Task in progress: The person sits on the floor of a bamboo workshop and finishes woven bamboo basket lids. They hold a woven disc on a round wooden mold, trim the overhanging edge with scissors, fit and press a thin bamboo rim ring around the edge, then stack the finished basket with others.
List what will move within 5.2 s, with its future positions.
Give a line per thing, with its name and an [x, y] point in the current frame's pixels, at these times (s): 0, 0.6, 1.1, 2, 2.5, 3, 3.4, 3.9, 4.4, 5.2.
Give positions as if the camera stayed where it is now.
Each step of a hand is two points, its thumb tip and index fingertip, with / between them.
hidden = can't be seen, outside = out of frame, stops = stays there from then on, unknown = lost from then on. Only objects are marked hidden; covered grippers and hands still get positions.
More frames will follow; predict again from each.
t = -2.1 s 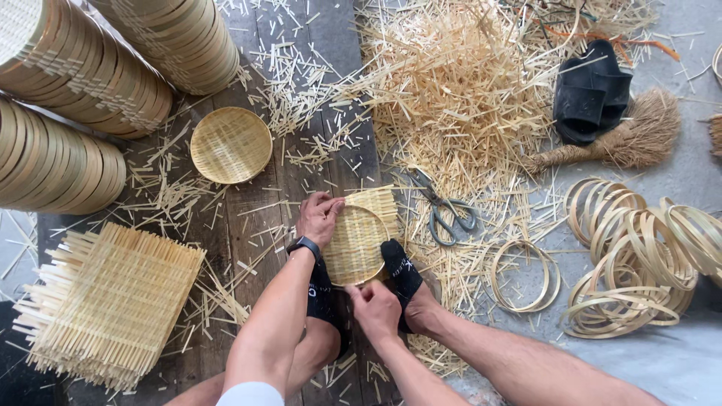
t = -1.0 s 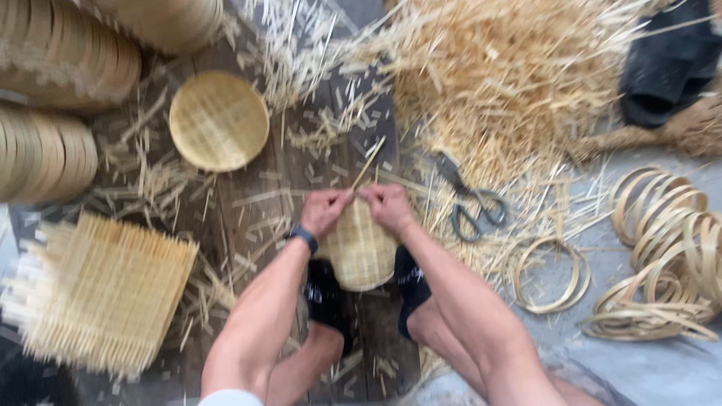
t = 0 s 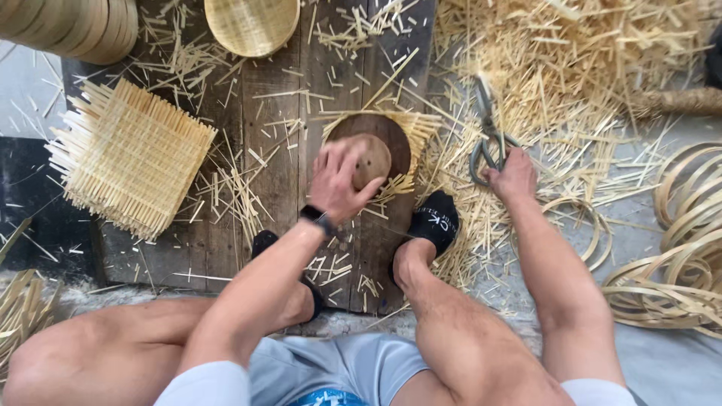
round wooden mold: [368, 152] [370, 136] [383, 149] [381, 157] [376, 154] stops
large metal scissors: [490, 133] [467, 200] [449, 159] [440, 144] [445, 143] [441, 144] [442, 148] [434, 143] [427, 141] [427, 136]
left hand: [381, 186]/[358, 149] [398, 155]/[382, 112] [405, 172]/[397, 128] [392, 195]/[410, 147] [390, 185]/[394, 139] [395, 180]/[365, 122] [383, 189]/[391, 131] [396, 182]/[388, 130] [391, 188]/[393, 137] [383, 191]/[394, 141]
right hand: [481, 168]/[511, 146] [454, 219]/[477, 216] [460, 179]/[479, 172] [472, 158]/[477, 153] [465, 150]/[478, 154] [458, 161]/[475, 153] [460, 159]/[474, 156] [450, 168]/[469, 151] [446, 162]/[458, 150] [446, 156]/[467, 144]

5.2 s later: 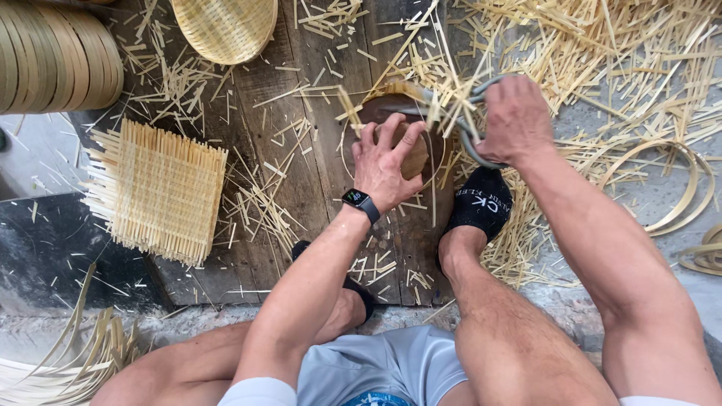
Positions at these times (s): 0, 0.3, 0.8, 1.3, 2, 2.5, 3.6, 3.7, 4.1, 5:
round woven bamboo lid: [394, 144] [389, 147] [394, 151] [395, 149] [403, 158] [402, 157] [401, 142] [400, 142] [388, 141] [359, 133]
round wooden mold: [396, 144] [392, 147] [398, 155] [400, 159] [400, 159] [400, 159] [396, 145] [398, 146] [394, 148] [508, 145]
large metal scissors: [457, 108] [469, 106] [455, 109] [563, 71] stops
left hand: [414, 179]/[418, 122] [419, 177]/[412, 117] [399, 195]/[428, 152] [393, 95]/[379, 89] [433, 117]/[416, 103] [437, 113]/[421, 104] [369, 166]/[375, 166] [382, 177]/[387, 176] [364, 171]/[361, 148] [414, 147]/[398, 121]
right hand: [483, 122]/[507, 103] [492, 117]/[515, 106] [487, 121]/[505, 105] [508, 127]/[522, 111] [442, 154]/[449, 150] [440, 148]/[452, 151] [439, 166]/[439, 164] [435, 169]/[434, 169] [430, 161]/[455, 136] [544, 164]/[523, 138]

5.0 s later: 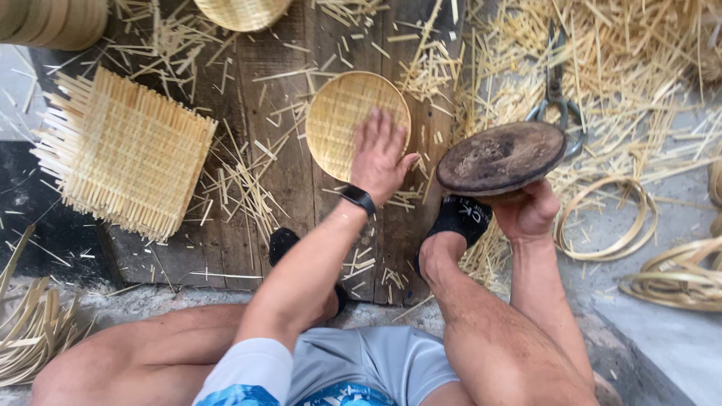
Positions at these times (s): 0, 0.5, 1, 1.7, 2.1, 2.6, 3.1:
round woven bamboo lid: [358, 126] outside outside outside outside stops
round wooden mold: [501, 159] [489, 174] [474, 161] [430, 167] [402, 129] [393, 130] [393, 130]
square woven bamboo mat: [134, 153] [134, 153] [134, 153] [134, 153] [134, 153] [131, 146] [150, 154]
left hand: [407, 149]/[396, 121] [265, 25]/[273, 8] [274, 26]/[279, 8] [275, 38]/[283, 18] [269, 62]/[241, 21] [181, 162]/[176, 155] [221, 162]/[194, 143]
right hand: [527, 182]/[511, 156] [519, 191]/[502, 167] [502, 182]/[486, 158] [459, 176]/[449, 159] [429, 141]/[429, 130] [436, 163]/[427, 170] [449, 160]/[441, 162]

